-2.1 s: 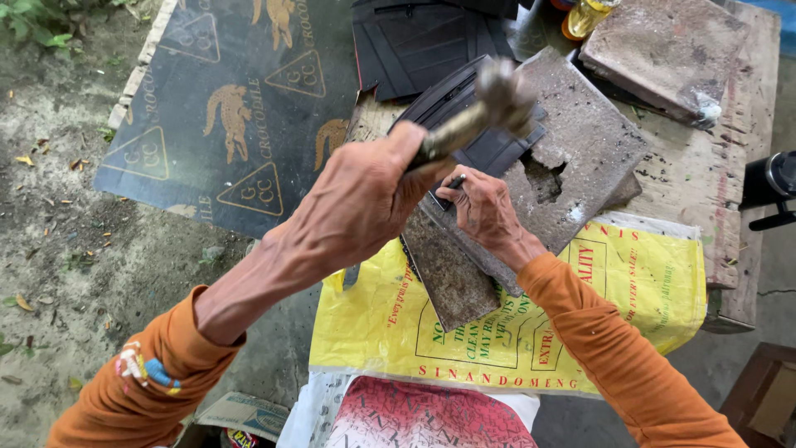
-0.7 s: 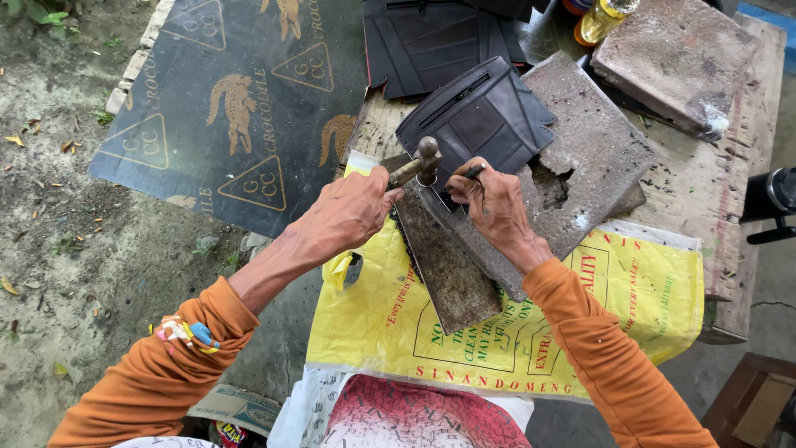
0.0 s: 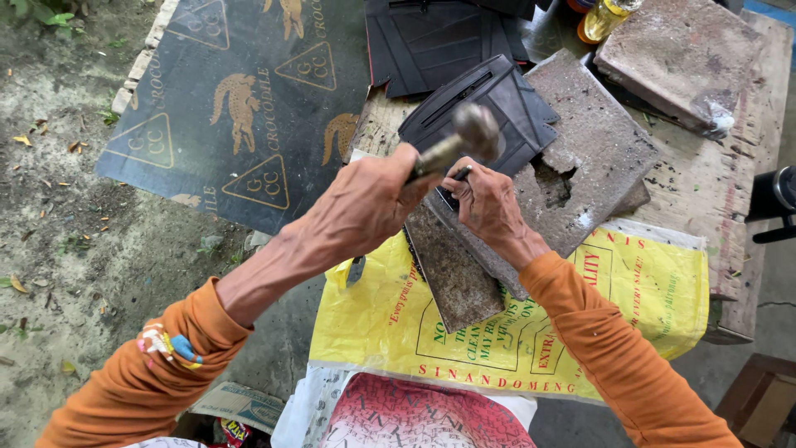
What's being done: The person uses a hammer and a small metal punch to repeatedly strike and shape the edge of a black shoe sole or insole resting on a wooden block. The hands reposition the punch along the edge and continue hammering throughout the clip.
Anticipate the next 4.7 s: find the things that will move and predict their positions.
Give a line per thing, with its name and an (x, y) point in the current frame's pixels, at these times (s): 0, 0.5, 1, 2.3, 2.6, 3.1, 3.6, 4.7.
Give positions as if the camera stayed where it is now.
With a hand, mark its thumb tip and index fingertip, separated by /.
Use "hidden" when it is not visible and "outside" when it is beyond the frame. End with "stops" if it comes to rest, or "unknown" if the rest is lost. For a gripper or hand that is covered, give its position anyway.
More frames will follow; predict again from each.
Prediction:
ball-peen hammer: (438, 154) (436, 134) (406, 182) (440, 109) (447, 100) (443, 110) (447, 111) (454, 110)
small metal punch: (459, 175) (455, 178) (460, 176) (519, 204) (510, 188) (504, 180) (477, 172) (462, 161)
black leather panel with zipper slot: (479, 124) (479, 124) (479, 124) (506, 184) (505, 180) (504, 173) stops
left hand: (433, 180)/(401, 178) (433, 159)/(410, 153) (405, 197)/(370, 197) (431, 146)/(431, 141) (447, 139)/(438, 132) (441, 152)/(423, 131) (435, 142)/(422, 125) (434, 136)/(426, 125)
right hand: (445, 176)/(456, 179) (442, 180)/(454, 182) (451, 180)/(457, 173) (526, 197)/(511, 205) (518, 178)/(505, 187) (510, 170)/(499, 180) (474, 167)/(469, 171) (454, 159)/(456, 161)

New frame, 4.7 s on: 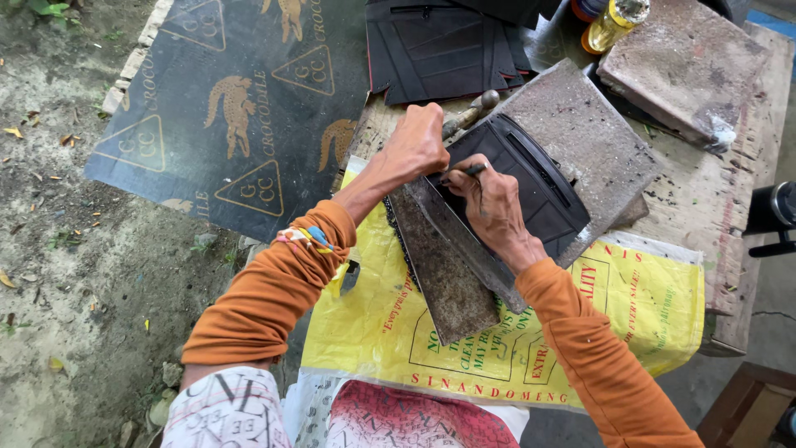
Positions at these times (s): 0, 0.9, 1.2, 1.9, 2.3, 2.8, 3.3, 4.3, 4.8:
ball-peen hammer: (456, 122) (395, 156) (430, 149) (431, 147) (431, 161) (401, 165) (409, 168) (449, 162) (414, 176)
left hand: (436, 147)/(427, 136) (397, 180)/(365, 188) (424, 175)/(396, 176) (430, 162)/(401, 162) (430, 181)/(397, 177) (396, 189)/(361, 191) (403, 193)/(367, 190) (453, 168)/(434, 161) (409, 193)/(383, 192)
right hand: (455, 171)/(458, 173) (447, 172)/(453, 175) (444, 169)/(453, 170) (438, 173)/(449, 173) (441, 172)/(448, 169) (455, 173)/(457, 178) (452, 175)/(455, 178) (444, 178)/(454, 175) (466, 163)/(466, 172)

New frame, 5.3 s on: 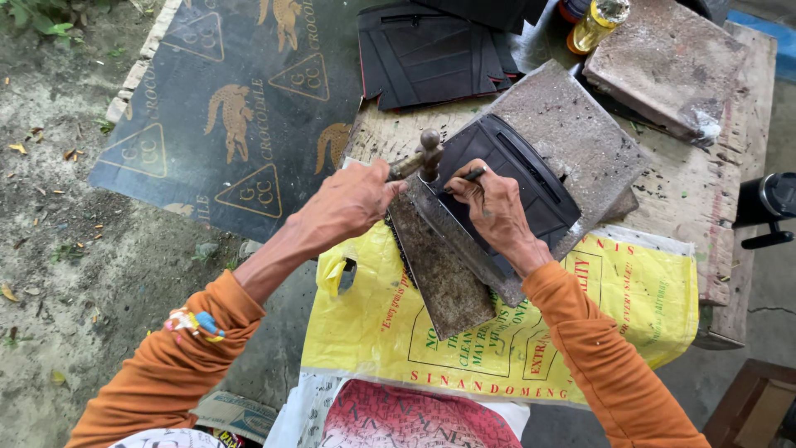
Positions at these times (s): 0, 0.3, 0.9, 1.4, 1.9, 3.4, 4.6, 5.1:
ball-peen hammer: (407, 167) (393, 151) (393, 180) (365, 210) (360, 213) (424, 156) (430, 171) (408, 159)
left hand: (404, 184)/(377, 186) (389, 174)/(357, 179) (390, 202)/(358, 207) (366, 228)/(341, 237) (359, 232)/(337, 241) (413, 186)/(391, 190) (415, 195)/(385, 190) (401, 182)/(366, 184)

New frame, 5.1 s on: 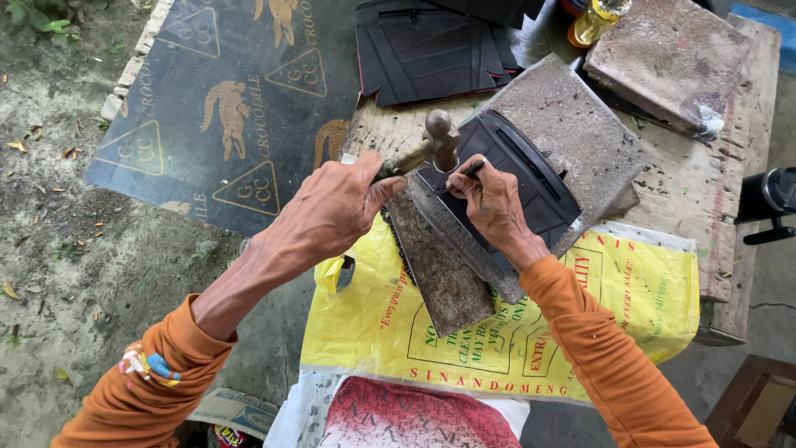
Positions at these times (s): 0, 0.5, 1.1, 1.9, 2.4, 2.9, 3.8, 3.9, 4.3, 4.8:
ball-peen hammer: (409, 159) (443, 146) (407, 41) (415, 175) (406, 159) (446, 152) (415, 126) (399, 126) (402, 108) (405, 108)
small metal punch: (468, 173) (463, 174) (458, 178) (481, 178) (474, 181) (466, 185) (485, 179) (495, 184) (467, 168) (470, 179)
black leather panel with zipper slot: (501, 182) (501, 182) (501, 182) (501, 182) (501, 182) (501, 182) (501, 182) (501, 182) (481, 172) (482, 167)
left hand: (402, 182)/(367, 184) (424, 179)/(395, 176) (420, 101)/(417, 111) (402, 201)/(378, 199) (396, 182)/(363, 186) (429, 184)/(402, 183) (415, 168)/(384, 169) (412, 162)/(384, 163) (426, 157)/(398, 133) (423, 150)/(398, 134)
right hand: (456, 174)/(459, 179) (448, 180)/(457, 181) (447, 181)/(455, 180) (475, 178)/(473, 185) (463, 182)/(463, 188) (454, 189)/(463, 189) (479, 170)/(481, 183) (494, 169)/(490, 180) (466, 157)/(464, 166) (461, 175)/(458, 183)

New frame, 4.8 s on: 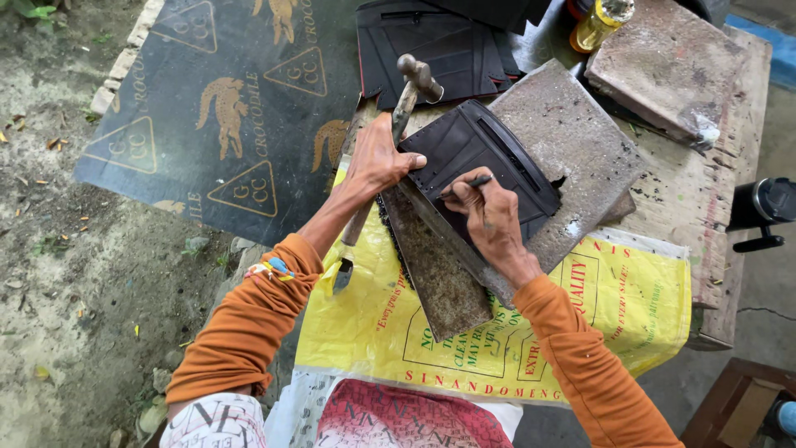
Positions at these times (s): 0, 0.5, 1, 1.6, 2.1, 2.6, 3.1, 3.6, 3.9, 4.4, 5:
ball-peen hammer: (403, 109) (383, 117) (403, 156) (447, 139) (420, 174) (418, 166) (462, 140) (418, 175) (414, 183) (417, 170) (463, 152)
small metal punch: (468, 185) (462, 183) (456, 185) (449, 185) (457, 185) (462, 184) (457, 186) (471, 189) (469, 195) (468, 193) (459, 193)
left hand: (420, 154)/(395, 136) (391, 140)/(358, 152) (401, 183)/(365, 189) (439, 171)/(411, 163) (405, 201)/(375, 196) (407, 194)/(375, 189) (453, 173)/(430, 163) (404, 196)/(379, 195) (400, 202)/(377, 199) (407, 199)/(373, 194) (452, 186)/(420, 182)
right hand: (459, 181)/(456, 189) (451, 185)/(450, 189) (447, 183)/(448, 188) (437, 189)/(446, 190) (445, 184)/(454, 187) (453, 183)/(453, 190) (445, 187)/(451, 187) (462, 189)/(460, 194) (460, 194)/(459, 200) stops

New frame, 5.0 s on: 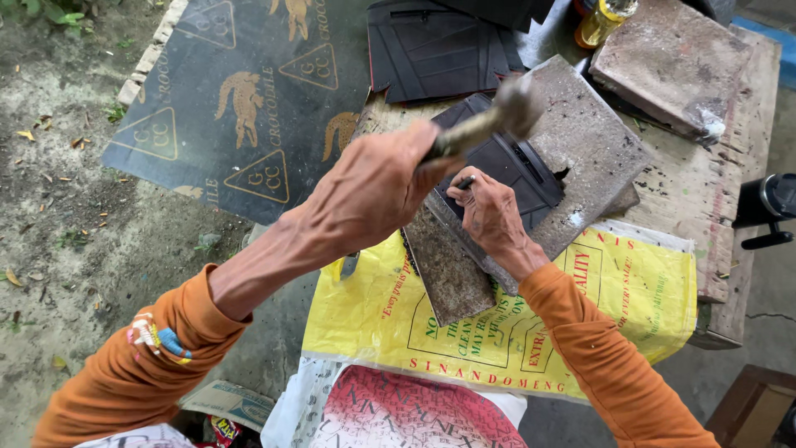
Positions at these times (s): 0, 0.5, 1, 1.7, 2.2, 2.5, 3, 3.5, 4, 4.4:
ball-peen hammer: (465, 133) (443, 156) (432, 162) (462, 154) (443, 166) (400, 121) (398, 107) (405, 107) (410, 126) (411, 128)
small metal punch: (464, 184) (479, 185) (477, 185) (469, 188) (472, 187) (495, 184) (503, 174) (511, 173) (505, 172) (469, 182)
black leather panel with zipper slot: (488, 165) (488, 165) (488, 165) (488, 165) (488, 165) (488, 165) (466, 159) (475, 154) (473, 160) (475, 161)
left hand: (454, 165)/(425, 163) (430, 186)/(403, 177) (423, 185)/(392, 178) (451, 175)/(422, 176) (432, 189)/(406, 182) (429, 158)/(396, 149) (418, 147)/(394, 134) (427, 144)/(398, 131) (441, 171)/(400, 151) (441, 171)/(401, 153)
right hand: (461, 188)/(460, 187) (466, 183)/(472, 188) (465, 186)/(467, 191) (458, 190)/(467, 192) (461, 191)/(468, 194) (492, 174)/(488, 183) (501, 166)/(496, 174) (514, 162)/(509, 171) (504, 160)/(500, 169) (459, 180)/(457, 185)

